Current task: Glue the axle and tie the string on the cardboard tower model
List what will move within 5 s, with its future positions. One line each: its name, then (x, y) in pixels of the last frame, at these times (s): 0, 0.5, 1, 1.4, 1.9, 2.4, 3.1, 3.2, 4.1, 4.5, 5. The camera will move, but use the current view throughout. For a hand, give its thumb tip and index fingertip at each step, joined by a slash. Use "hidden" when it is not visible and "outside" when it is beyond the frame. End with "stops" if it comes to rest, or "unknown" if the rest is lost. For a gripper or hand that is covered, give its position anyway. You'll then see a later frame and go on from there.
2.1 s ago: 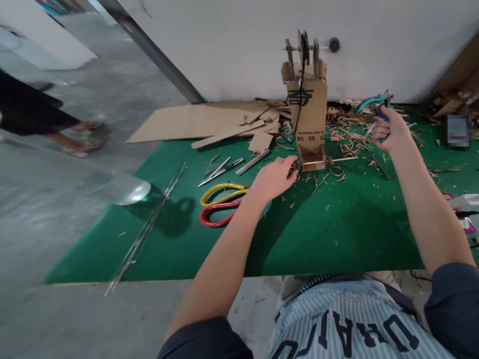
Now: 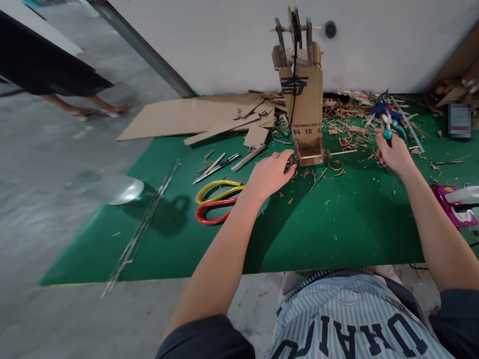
teal-handled cutting pliers: (391, 128) (395, 128) (401, 114) (371, 136) (358, 163) (359, 165) (358, 170) (360, 168) (365, 153) stops
left hand: (293, 166)/(292, 154) (293, 166)/(291, 154) (293, 166)/(292, 153) (293, 165)/(291, 145) (301, 166)/(298, 155) (302, 167)/(293, 152) (303, 169)/(301, 149) (300, 169)/(299, 152) (295, 162)/(295, 155) (294, 162)/(292, 161) (294, 162)/(294, 164)
right hand: (374, 130)/(371, 139) (390, 135)/(398, 136) (405, 122)/(406, 112) (370, 130)/(374, 142) (360, 142)/(351, 165) (361, 156)/(343, 159) (344, 156)/(347, 165) (345, 155)/(348, 164) (365, 138)/(355, 139) stops

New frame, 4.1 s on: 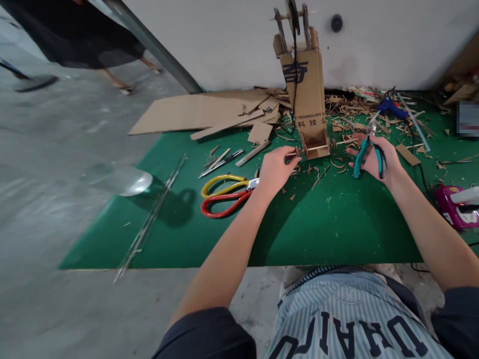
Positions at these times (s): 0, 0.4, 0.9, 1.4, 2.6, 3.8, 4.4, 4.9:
teal-handled cutting pliers: (369, 151) (368, 150) (368, 150) (367, 151) (353, 166) (353, 165) (358, 166) (354, 171)
left hand: (298, 159)/(298, 152) (297, 159)/(295, 158) (297, 158)/(297, 161) (297, 158)/(295, 160) (316, 151)/(319, 156) (316, 151)/(319, 156) (314, 152)/(319, 156) (312, 153)/(318, 157)
right hand: (369, 136)/(359, 136) (368, 135)/(358, 137) (368, 135)/(357, 138) (367, 135)/(359, 138) (336, 154)/(340, 162) (339, 151)/(343, 163) (335, 164)/(345, 163) (336, 169)/(343, 167)

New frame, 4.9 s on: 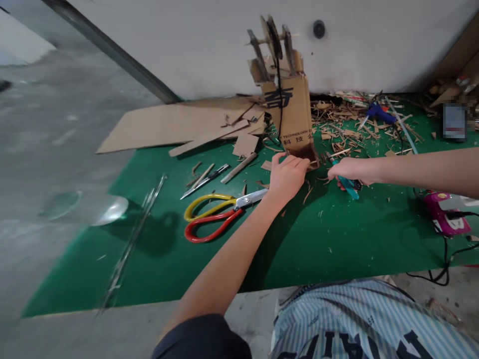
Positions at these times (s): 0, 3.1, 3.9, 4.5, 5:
teal-handled cutting pliers: (346, 182) (339, 174) (339, 176) (336, 176) (332, 171)
cardboard tower model: (290, 113) (295, 102) stops
left hand: (303, 165)/(309, 167) (344, 183)/(333, 175) (364, 180)/(361, 196) (355, 199)/(358, 203) (352, 199)/(349, 198)
right hand: (328, 180)/(334, 178) (331, 180)/(332, 182) (323, 170)/(332, 182) (316, 183)/(332, 198) (312, 176)/(330, 198)

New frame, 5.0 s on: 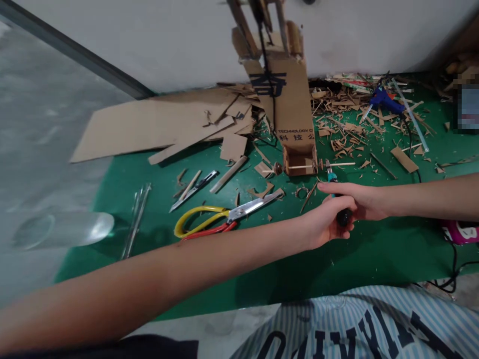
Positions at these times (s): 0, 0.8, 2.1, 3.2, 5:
teal-handled cutting pliers: (334, 181) (332, 184) (349, 162) (362, 169) (362, 169)
cardboard tower model: (286, 103) (286, 103) (277, 110) (277, 110) (282, 112)
left hand: (356, 210)/(353, 211) (354, 219)/(356, 218) (298, 175)/(299, 167) (301, 172)/(307, 174) (302, 174)/(309, 174)
right hand: (311, 187)/(332, 212) (321, 203)/(330, 212) (341, 169)/(345, 150) (358, 131)/(356, 141) (375, 112)/(374, 110)

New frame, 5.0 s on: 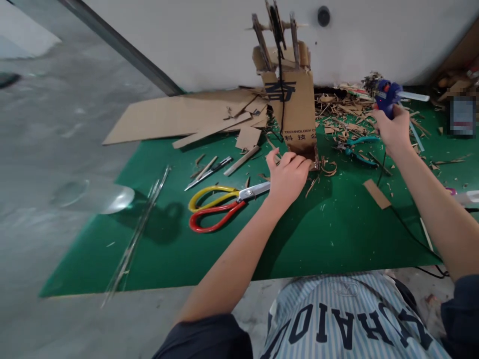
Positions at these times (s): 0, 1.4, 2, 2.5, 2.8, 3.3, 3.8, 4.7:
blue hot glue gun: (387, 97) (363, 155) stops
small rectangular cardboard strip: (377, 193) (377, 193) (377, 193) (397, 220) (379, 222) (339, 200) (234, 164) (244, 166)
left hand: (307, 162)/(313, 164) (303, 161)/(309, 165) (310, 167)/(314, 153) (409, 267)/(413, 253) (389, 253)/(385, 252) (337, 232)/(339, 232) (282, 161)/(286, 153) (300, 161)/(304, 164)
right hand: (373, 112)/(372, 111) (350, 167)/(362, 169) (350, 167)/(362, 171) stops

